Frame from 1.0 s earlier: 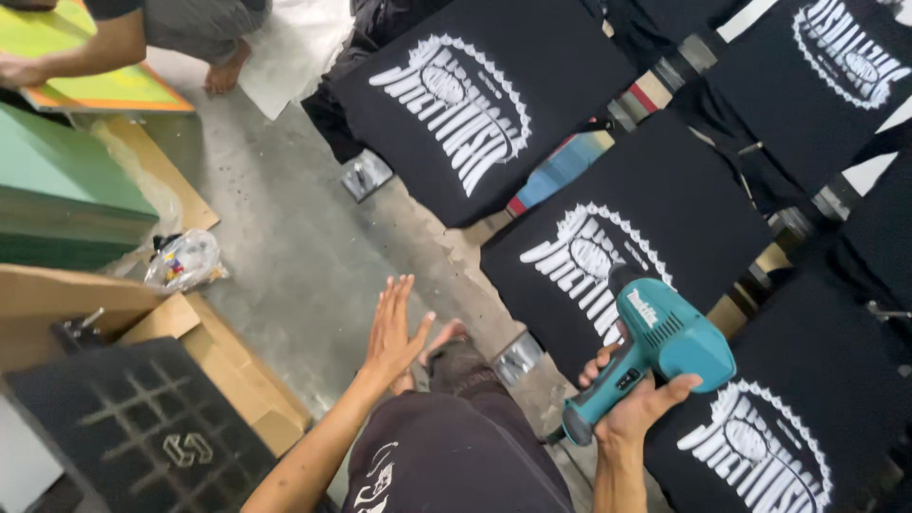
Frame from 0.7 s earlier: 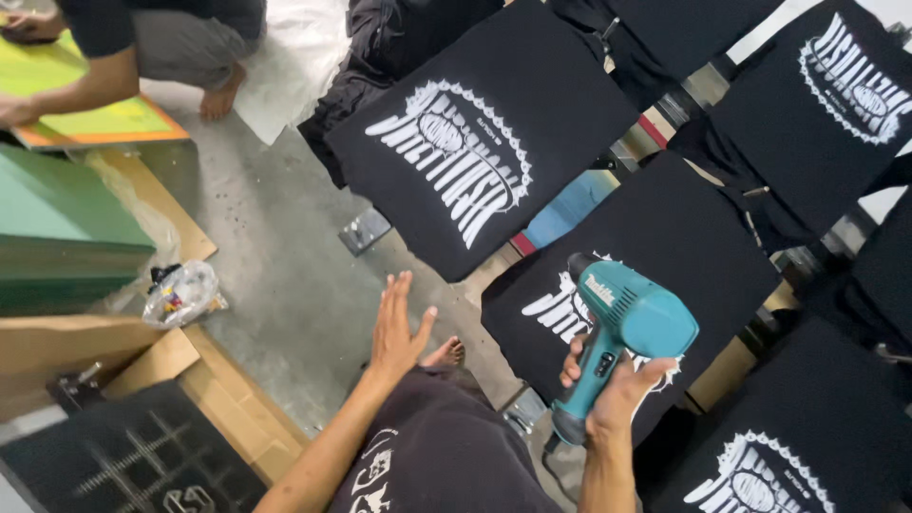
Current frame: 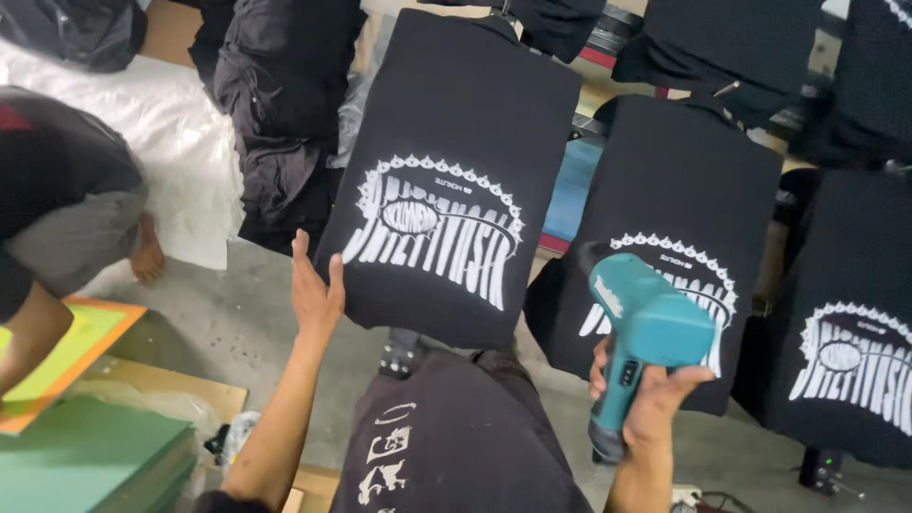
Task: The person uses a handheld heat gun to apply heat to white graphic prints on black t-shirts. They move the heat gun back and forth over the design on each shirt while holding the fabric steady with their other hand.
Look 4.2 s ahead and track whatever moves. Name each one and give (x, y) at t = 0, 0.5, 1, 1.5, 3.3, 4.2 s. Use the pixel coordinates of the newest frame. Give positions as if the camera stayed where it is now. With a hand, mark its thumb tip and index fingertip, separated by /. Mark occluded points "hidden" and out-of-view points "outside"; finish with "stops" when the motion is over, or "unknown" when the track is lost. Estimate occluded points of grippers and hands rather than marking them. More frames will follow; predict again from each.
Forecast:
teal Makita heat gun: (641, 331) (716, 393) outside outside outside outside
black power cord: hidden hidden outside outside (618, 441) (605, 432)
left hand: (337, 266)/(301, 241) (360, 248)/(337, 221) (558, 349)/(565, 310) (616, 388)/(617, 364) (552, 402)/(549, 409) (549, 410)/(549, 403)
right hand: (703, 379)/(606, 345) (738, 483)/(662, 417) outside outside outside outside

